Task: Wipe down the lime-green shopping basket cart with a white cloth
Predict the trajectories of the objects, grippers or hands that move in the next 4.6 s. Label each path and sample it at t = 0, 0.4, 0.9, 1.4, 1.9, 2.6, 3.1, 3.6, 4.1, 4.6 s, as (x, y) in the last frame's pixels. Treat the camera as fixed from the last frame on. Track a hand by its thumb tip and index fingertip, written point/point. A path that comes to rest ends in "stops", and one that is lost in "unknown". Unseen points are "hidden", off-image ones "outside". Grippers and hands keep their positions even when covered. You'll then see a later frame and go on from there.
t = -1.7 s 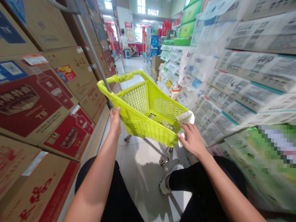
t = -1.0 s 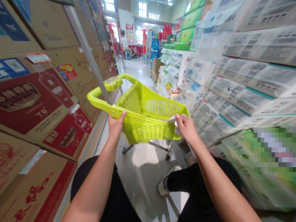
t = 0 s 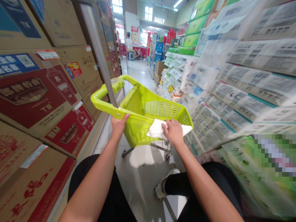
white cloth: (166, 129) (165, 127) (174, 130) (162, 130) (155, 128) (173, 133) (158, 129) (178, 137) (160, 132) (153, 126)
left hand: (129, 114)/(124, 114) (137, 116)/(134, 117) (128, 115)/(124, 116) (131, 117)/(127, 118) (131, 118)/(127, 119) (131, 118)/(127, 118) (133, 119)/(128, 119) (125, 117)/(121, 118) (126, 116)/(123, 118) (137, 120)/(133, 121)
right hand: (164, 125)/(166, 125) (151, 121)/(154, 118) (178, 123)/(179, 127) (162, 121)/(163, 124) (153, 121)/(155, 125) (170, 128)/(172, 129) (151, 124)/(154, 123) (182, 128)/(182, 127) (156, 130)/(159, 122) (142, 123)/(144, 115)

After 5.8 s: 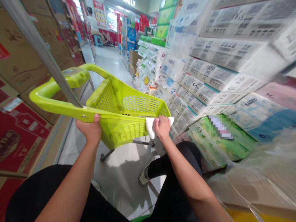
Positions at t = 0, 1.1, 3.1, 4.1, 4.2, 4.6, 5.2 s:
lime-green shopping basket cart: (120, 112) (118, 107) (110, 116) (116, 112) stops
white cloth: (155, 126) (127, 124) (187, 110) (153, 108) (154, 111) (151, 114) (154, 116)
left hand: (99, 114)/(93, 115) (102, 116)/(97, 118) (88, 133)/(80, 134) (92, 108)/(89, 117) (92, 109)/(89, 118) (86, 108)/(83, 116) (90, 111)/(89, 117)
right hand: (155, 119)/(155, 121) (123, 120)/(123, 112) (183, 105)/(175, 108) (147, 114)/(148, 105) (151, 108)/(153, 109) (149, 102)/(152, 109) (144, 101)/(148, 107)

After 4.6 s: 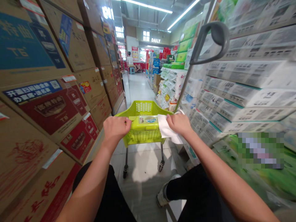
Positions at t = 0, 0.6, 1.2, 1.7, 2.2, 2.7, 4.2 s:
lime-green shopping basket cart: (144, 123) (143, 123) (144, 123) (142, 124) (140, 125) (138, 122) (145, 121)
white cloth: (169, 126) (172, 128) (170, 122) (167, 125) (171, 127) (168, 120) (177, 126)
right hand: (168, 116)/(171, 122) (164, 115)/(167, 120) (169, 122)/(168, 121) (165, 116)/(167, 121) (163, 116)/(167, 120) (169, 122)/(167, 120) (176, 117)/(180, 123)

